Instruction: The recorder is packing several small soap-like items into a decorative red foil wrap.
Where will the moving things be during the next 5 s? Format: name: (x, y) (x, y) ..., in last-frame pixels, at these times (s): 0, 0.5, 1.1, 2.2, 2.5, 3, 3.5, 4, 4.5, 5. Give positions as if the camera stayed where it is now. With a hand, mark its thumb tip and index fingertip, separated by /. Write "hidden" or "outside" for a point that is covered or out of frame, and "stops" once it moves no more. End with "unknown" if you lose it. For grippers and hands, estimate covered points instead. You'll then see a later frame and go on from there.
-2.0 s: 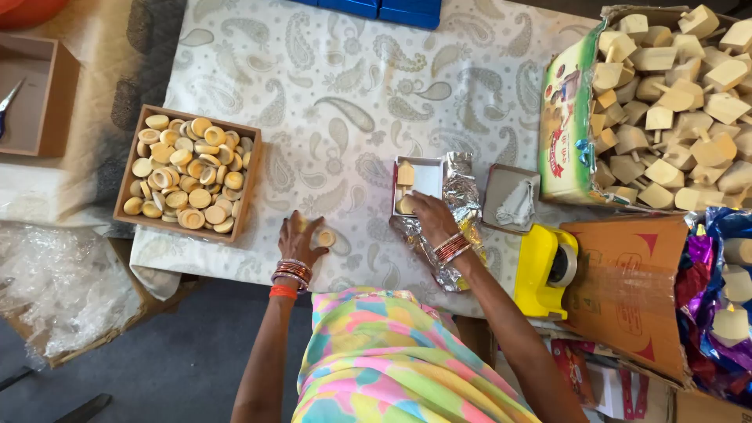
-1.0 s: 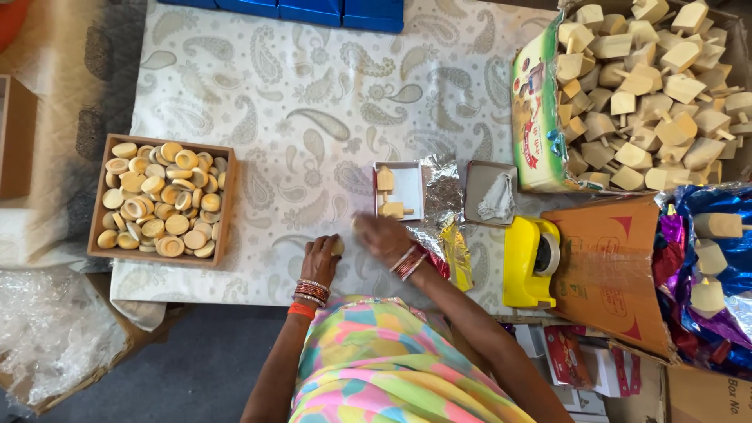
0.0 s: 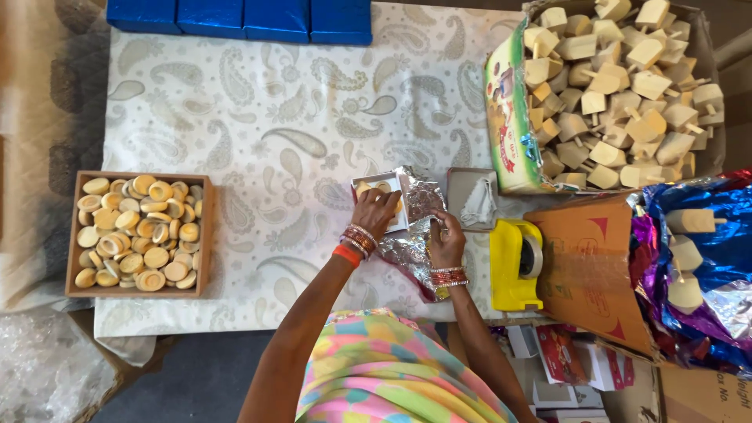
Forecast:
small white box base: (381, 201) (383, 204) (361, 208) (357, 207) (359, 207) (349, 209) (343, 217) (342, 221) hidden hidden
orange printed box lid: (472, 199) (472, 199) (472, 199) (476, 201) (493, 186) (377, 198) (364, 196) (359, 198) (354, 208) (353, 210)
red and silver foil sheet: (411, 235) (411, 240) (390, 248) stops
round wooden disc: (344, 246) (380, 220) (380, 220) (380, 220) (380, 220) hidden hidden hidden hidden hidden
left hand: (391, 211)/(398, 191) (363, 219)/(344, 195) (339, 217)/(334, 215) (371, 231)/(374, 223) (383, 236)/(382, 227) (340, 228)/(340, 221) (331, 234)/(331, 227) (326, 236)/(325, 222) (326, 225)/(322, 214) (334, 222)/(327, 218)
right hand: (434, 222)/(434, 211) (424, 228)/(422, 211) (428, 243)/(430, 223) (494, 230)/(492, 221) (507, 230)/(501, 218) (405, 223)/(405, 221) (391, 222)/(393, 219) (386, 224)/(389, 220) (379, 237)/(377, 234) (372, 242)/(370, 244)

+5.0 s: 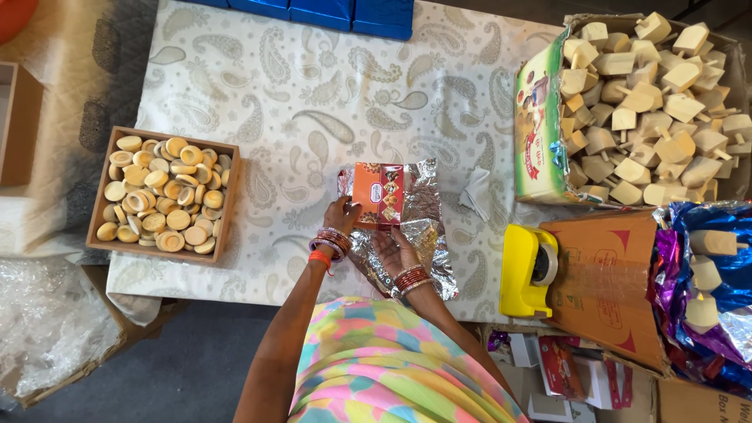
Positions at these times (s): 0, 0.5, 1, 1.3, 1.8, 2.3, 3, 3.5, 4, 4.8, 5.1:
orange printed box lid: (378, 194) (378, 195) (378, 199) (383, 197) (386, 197) (396, 203) (382, 200) (390, 201) (375, 188) (375, 188) (471, 239)
red and silver foil sheet: (402, 233) (402, 233) (397, 239) (402, 236) (402, 240) (430, 231) (475, 259) (447, 244) (420, 238) (406, 273) (389, 263)
left hand: (358, 204)/(350, 200) (357, 208)/(350, 199) (362, 215)/(357, 209) (375, 217)/(363, 212) (374, 208)/(368, 211) (376, 215)/(369, 208) (363, 213)/(359, 209) (379, 213)/(370, 202) (380, 223)/(420, 230) (331, 262)/(352, 261) (318, 217)/(319, 206)
right hand: (393, 228)/(390, 231) (405, 224)/(409, 219) (400, 226)/(409, 213) (433, 232)/(458, 219) (407, 211)/(412, 199) (417, 224)/(424, 214) (448, 238)/(459, 230) (463, 233)/(471, 227) (479, 249)/(487, 237) (395, 291)/(406, 279) (404, 277)/(413, 266)

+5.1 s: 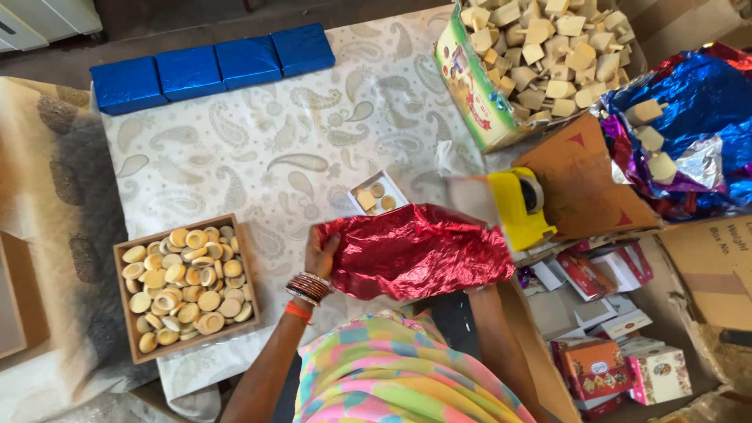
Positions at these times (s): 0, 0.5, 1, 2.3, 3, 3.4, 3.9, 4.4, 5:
orange printed box lid: (472, 200) hidden hidden hidden hidden hidden hidden (287, 362) (287, 362)
red and silver foil sheet: (414, 250) (373, 241) (401, 233) (420, 296) (445, 276) (381, 228) (424, 210) (417, 208) (394, 230)
left hand: (339, 236)/(336, 227) (326, 210)/(321, 191) (367, 196)/(355, 171) (389, 272)/(418, 241) (421, 241)/(434, 217) (328, 197)/(333, 171) (403, 242)/(413, 221) (411, 250)/(422, 225) (385, 262)/(354, 240)
right hand: (431, 258)/(434, 245) (458, 301)/(466, 280) (469, 311)/(477, 296) (442, 325)/(450, 298) (414, 312)/(429, 296) (417, 260)/(460, 248) (409, 248)/(403, 222) (425, 240)/(414, 225) (410, 246)/(395, 239)

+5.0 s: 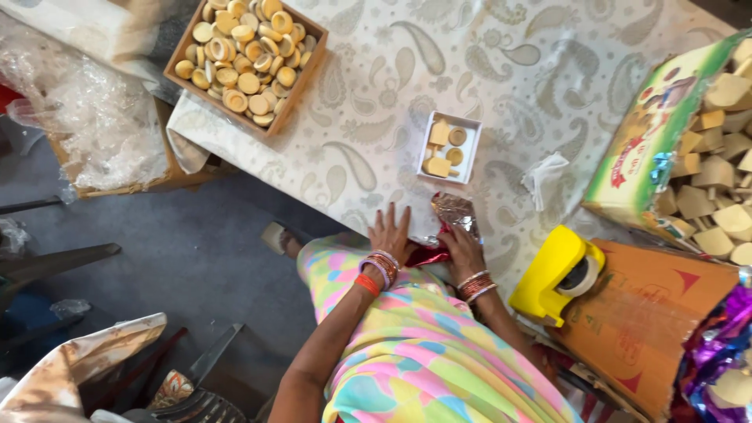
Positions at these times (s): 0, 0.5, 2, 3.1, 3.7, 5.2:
orange printed box lid: (275, 236) (275, 236) hidden (446, 148) (441, 151) (453, 149)
red and silver foil sheet: (449, 227) (452, 229) (443, 246) (499, 257) (484, 148) (459, 179)
right hand: (448, 252)/(441, 235) (454, 251)/(441, 237) (455, 263)/(444, 250) (486, 274)/(506, 270) (475, 177)/(491, 167) (442, 163)/(492, 140)

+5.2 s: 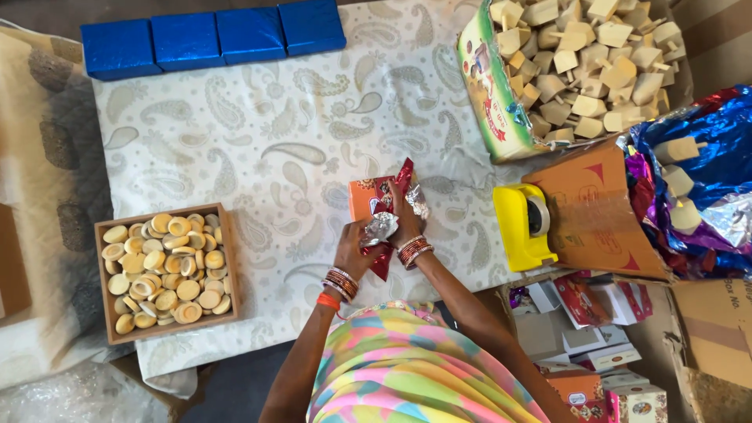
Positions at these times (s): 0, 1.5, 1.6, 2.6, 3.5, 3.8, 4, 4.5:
red and silver foil sheet: (394, 220) (379, 229) (384, 231) (376, 224) (383, 235) (383, 233) stops
left hand: (375, 240)/(363, 217) (338, 178)/(332, 183) (338, 176)/(331, 186) (329, 189)/(327, 194) (350, 220)/(346, 200) (350, 221)/(344, 196) (350, 220)/(342, 192) (351, 222)/(341, 190)
right hand: (373, 218)/(392, 176) (475, 232)/(459, 231) (449, 229)/(426, 234) (409, 193)/(406, 192) (389, 175)/(393, 173) (385, 173)/(387, 167) stops

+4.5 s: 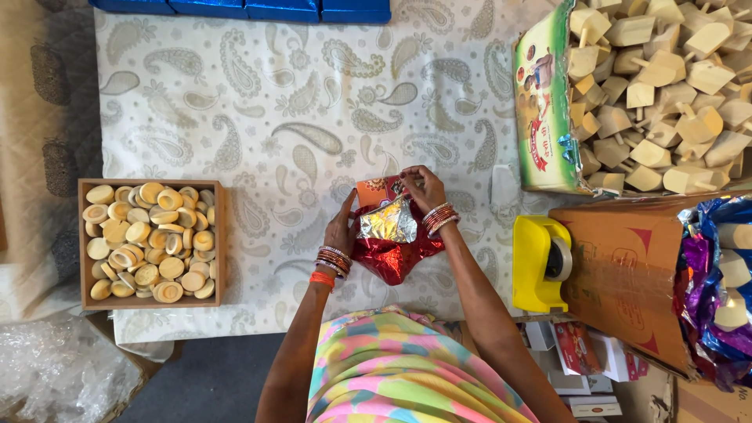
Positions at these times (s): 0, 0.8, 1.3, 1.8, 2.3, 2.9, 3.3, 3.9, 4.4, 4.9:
red and silver foil sheet: (391, 239) (403, 250) (410, 259) (412, 223) (395, 210) (391, 209) (383, 216) (382, 210) stops
left hand: (356, 224)/(352, 190) (359, 213)/(351, 187) (361, 209)/(354, 195) (356, 210)/(347, 215) (325, 202)/(320, 210) (384, 233)/(380, 226) (363, 210)/(355, 183) (365, 199)/(355, 174) (358, 206)/(348, 181) (364, 208)/(351, 194)
right hand: (402, 176)/(404, 173) (498, 207)/(495, 193) (462, 257)/(462, 251) (476, 185)/(490, 182) (380, 208)/(396, 174) (379, 208)/(392, 194) (366, 233)/(379, 195) (391, 189)/(399, 164) (412, 190)/(423, 163) (396, 202)/(412, 180)

